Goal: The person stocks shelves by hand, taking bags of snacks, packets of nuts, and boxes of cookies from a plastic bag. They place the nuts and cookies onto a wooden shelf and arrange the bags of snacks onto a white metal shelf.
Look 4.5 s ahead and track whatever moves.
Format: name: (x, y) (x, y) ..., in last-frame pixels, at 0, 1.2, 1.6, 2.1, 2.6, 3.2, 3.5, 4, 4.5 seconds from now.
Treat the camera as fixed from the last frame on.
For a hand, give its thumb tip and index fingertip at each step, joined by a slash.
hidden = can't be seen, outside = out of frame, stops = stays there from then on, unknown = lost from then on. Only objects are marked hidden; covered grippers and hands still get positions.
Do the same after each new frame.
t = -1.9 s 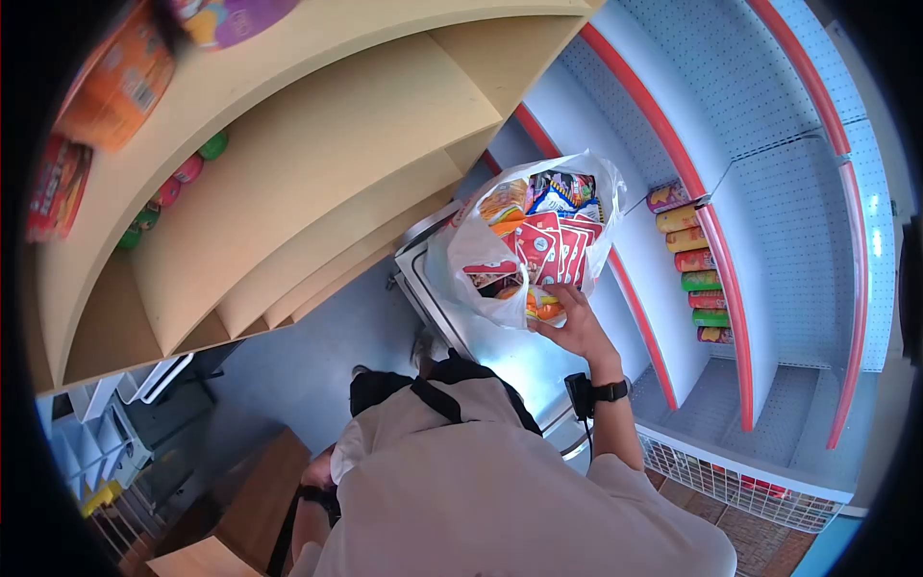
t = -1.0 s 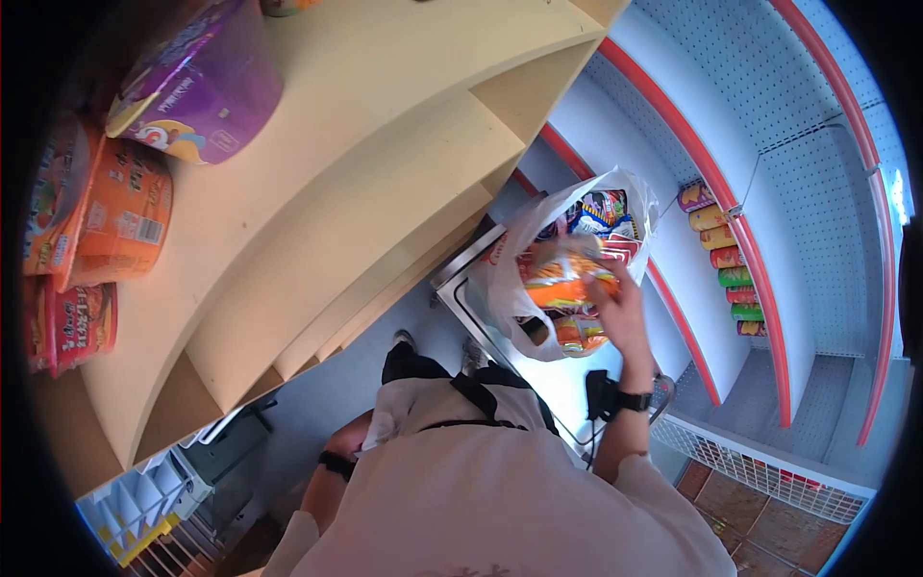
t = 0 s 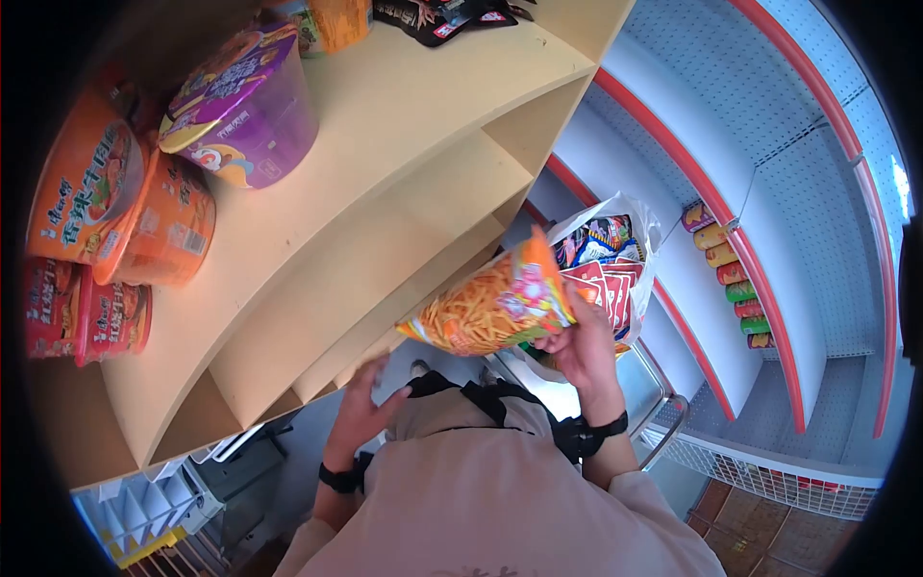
orange snack bag: (493, 304) (250, 349) (230, 359) (229, 372) stops
orange snack bag: hidden (601, 354) (628, 346) (403, 378) (269, 341) (265, 324) (268, 322) (265, 330) (265, 330)
bunch of red nut packets: (586, 286) (586, 286) (586, 286) (586, 286) (586, 286) (586, 286) (586, 286) (589, 298) (608, 308)
left hand: (405, 395)/(389, 359) (274, 347)/(237, 332) (244, 362)/(213, 337) (357, 421)/(309, 364) (276, 347)/(230, 330) (277, 329)/(244, 308) (277, 329)/(244, 309) (618, 363)/(612, 332) (584, 319)/(561, 287)
right hand: (576, 284)/(548, 292) (599, 362)/(590, 343) (655, 352)/(653, 329) (438, 366)/(425, 334) (469, 363)/(463, 336) (585, 360)/(590, 331) (602, 311)/(602, 307) (551, 312)/(581, 306) (622, 327)/(633, 310)

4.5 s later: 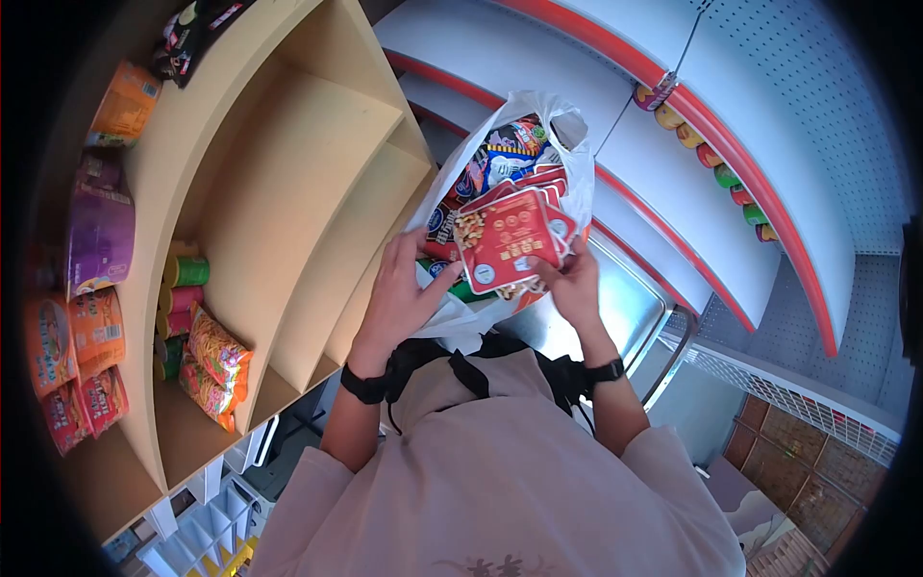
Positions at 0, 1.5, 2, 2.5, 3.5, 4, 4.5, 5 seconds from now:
bunch of red nut packets: (506, 239) (305, 249) (307, 254) (303, 262) (276, 266) (252, 283) (240, 289) (247, 266)
left hand: (457, 267)/(426, 234) (268, 273)/(273, 265) (303, 286)/(305, 252) (271, 274)/(280, 246) (270, 291)/(263, 260) (250, 302)/(242, 280) (230, 298)/(221, 291) (242, 280)/(232, 269)
right hand: (532, 259)/(546, 233) (343, 268)/(358, 233) (324, 297)/(335, 263) (328, 297)/(335, 268) (325, 283)/(324, 225) (294, 276)/(294, 260) (294, 313)/(292, 298) (519, 254)/(530, 237)

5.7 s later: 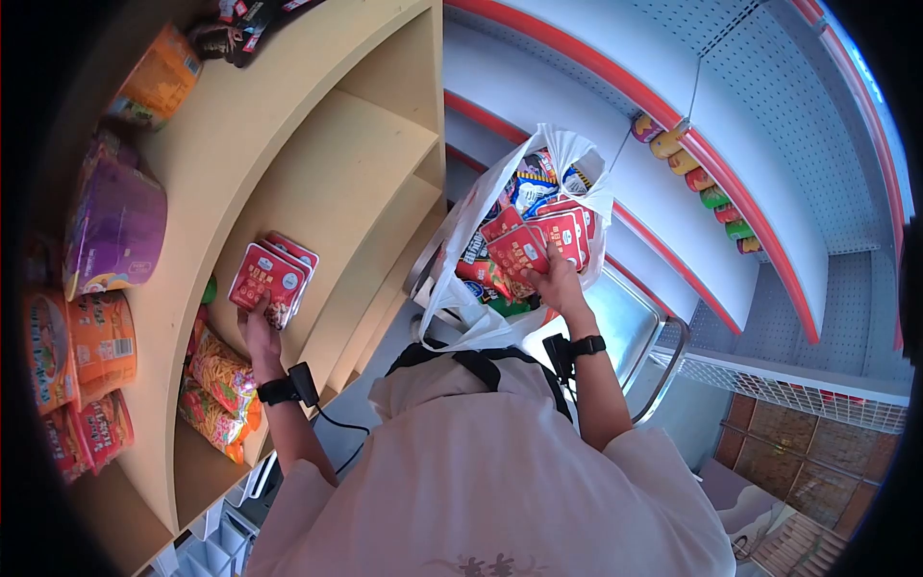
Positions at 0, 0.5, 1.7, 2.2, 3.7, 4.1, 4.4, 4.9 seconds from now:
bunch of red nut packets: (273, 278) (266, 305) (281, 309) (276, 309) (256, 302) (251, 307) stops
bunch of red nut packets: (516, 248) (374, 224) (294, 263) (290, 271) (283, 263) (284, 263) (276, 270) (276, 270)
bunch of red nut packets: (562, 235) (562, 235) (562, 235) (562, 235) (544, 243) (533, 249) (534, 254) (456, 276)
left hand: (265, 293)/(251, 283) (251, 322)/(247, 305) (259, 319)/(251, 307) (253, 323)/(238, 311) (294, 317)/(247, 283) (305, 296)/(255, 257) (317, 289)/(278, 252) (460, 306)/(451, 272)
right hand: (526, 272)/(544, 250) (380, 244)/(392, 214) (296, 268)/(289, 239) (290, 274)/(287, 228) (573, 247)/(596, 222) (549, 256)/(573, 234) (551, 263)/(562, 256) (486, 291)/(496, 277)

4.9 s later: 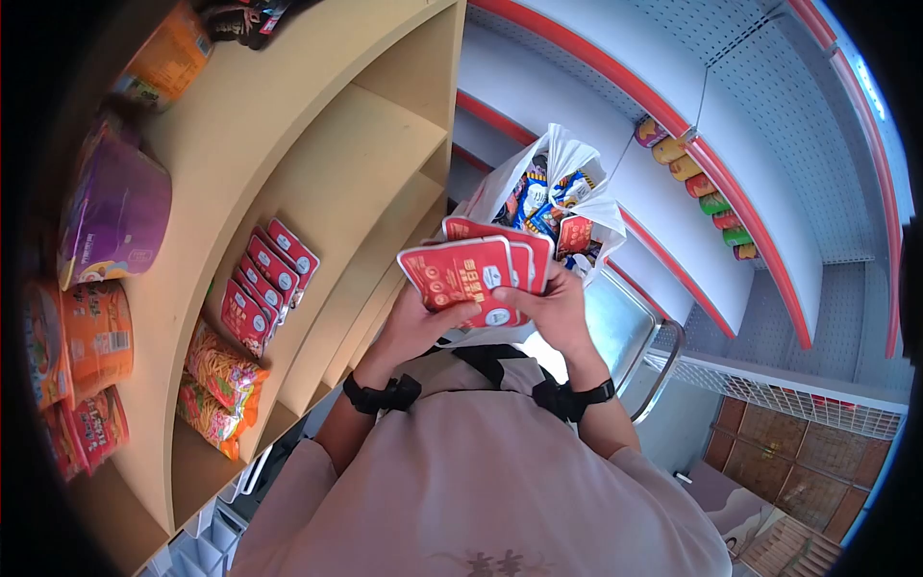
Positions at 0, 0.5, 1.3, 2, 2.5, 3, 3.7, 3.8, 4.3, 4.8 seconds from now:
bunch of red nut packets: (252, 306) (252, 306) (271, 311) (258, 288) (254, 294) (260, 297) (278, 307) (274, 298) (254, 308) (254, 308)
bunch of red nut packets: (473, 274) (402, 279) (309, 247) (306, 224) stops
single red nut packet: (574, 234) (574, 234) (574, 234) (574, 234) (568, 231) (510, 201) (332, 212) (325, 201) stops
stack of blue and yellow snack bags: (534, 203) (534, 203) (534, 203) (534, 203) (534, 203) (534, 203) (534, 203) (534, 203) (534, 203) (552, 230)
left hand: (473, 304)/(463, 270) (391, 290)/(395, 272) (296, 324)/(237, 291) (291, 306)/(235, 285) (290, 307)/(230, 302) (293, 307)/(235, 303) (298, 316)/(237, 299) (299, 314)/(233, 289) (536, 303)/(543, 290) (488, 303)/(494, 267)
right hand: (500, 290)/(509, 276) (455, 271)/(448, 266) (315, 227)/(316, 206) (446, 257)/(439, 248) (567, 242)/(576, 223) (521, 228)/(527, 216) (342, 184)/(339, 173) (379, 186)/(374, 176) (552, 338)/(552, 330) (555, 257)/(571, 241)

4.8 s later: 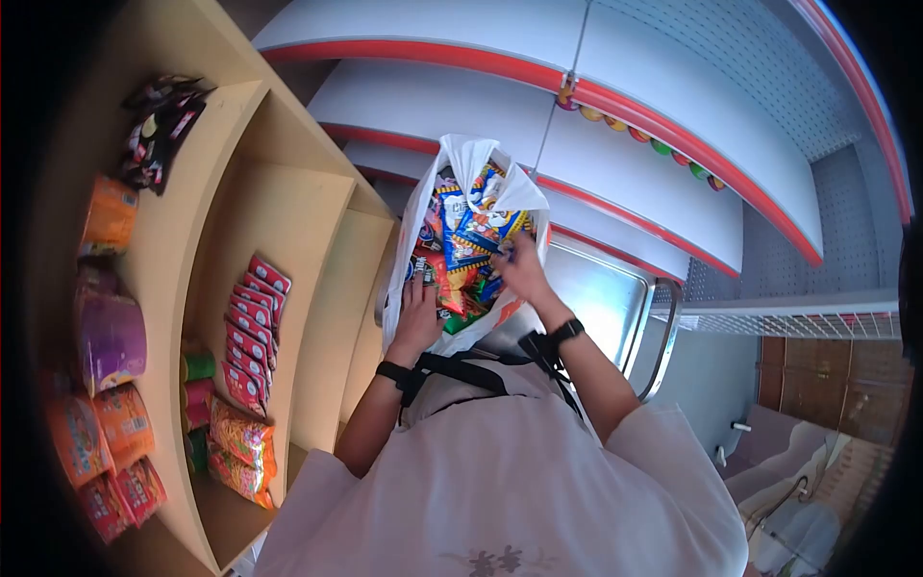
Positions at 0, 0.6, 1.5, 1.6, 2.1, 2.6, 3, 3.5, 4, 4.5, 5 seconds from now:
stack of blue and yellow snack bags: (477, 234) (475, 260) (518, 278) (516, 279) (514, 278) (482, 299) (406, 286) (383, 284) (511, 270) (604, 55) (622, 19)
left hand: (441, 322)/(435, 287) (449, 312)/(406, 276) (494, 306)/(483, 276) (492, 307)/(480, 277) (530, 316)/(502, 287) (486, 316)/(476, 285) (404, 294)/(384, 266) (364, 281)/(367, 267) (502, 272)/(475, 234) (447, 232)/(442, 215) (445, 259)/(429, 239)
right hand: (492, 258)/(506, 237) (493, 265)/(514, 224) (531, 291)/(538, 255) (533, 293)/(540, 255) (523, 309)/(532, 276) (516, 309)/(523, 265) (432, 302)/(440, 270) (414, 316)/(419, 290) (537, 312)/(545, 267) (639, 85)/(635, 84) (644, 37)/(650, 34)

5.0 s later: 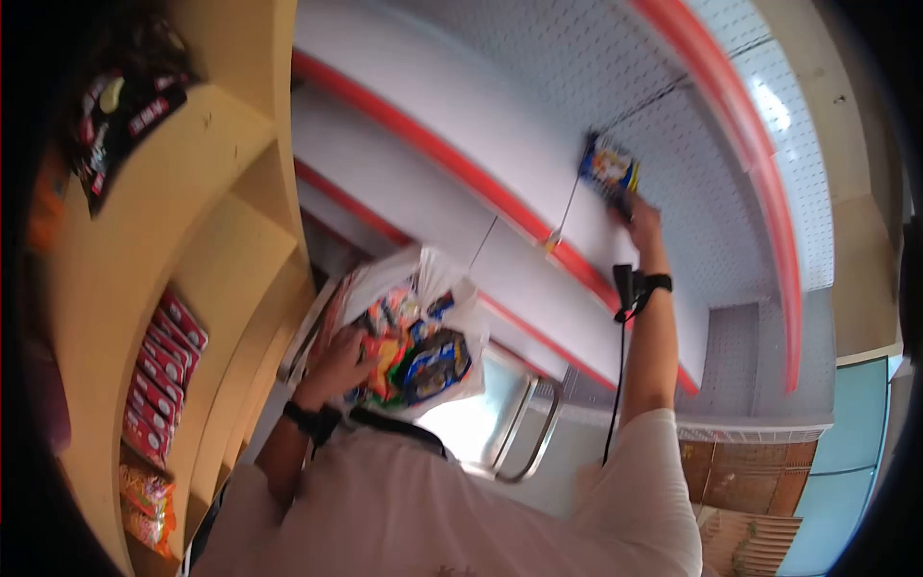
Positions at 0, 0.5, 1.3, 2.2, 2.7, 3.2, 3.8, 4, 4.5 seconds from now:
stack of blue and yellow snack bags: (436, 365) (437, 355) (423, 370) (455, 357) (481, 336) (651, 233) (644, 219) stops
blue and yellow snack bag: hidden hidden hidden hidden hidden (448, 342) (448, 342) (448, 342) (464, 356)
left hand: (377, 359)/(362, 331) (425, 358)/(420, 339) (421, 368)/(405, 365) (439, 316)/(443, 318) (439, 288)/(459, 289) (394, 333)/(400, 334) (411, 341)/(414, 345) (444, 372)/(436, 364) (446, 384)/(436, 349)
right hand: (621, 194)/(625, 189) (440, 382)/(441, 365) (462, 386)/(475, 362) (475, 365)/(480, 339) (493, 358)/(521, 314) (664, 233)/(657, 233) (672, 249)/(684, 244) (535, 347)/(534, 335) (495, 431)/(494, 425)

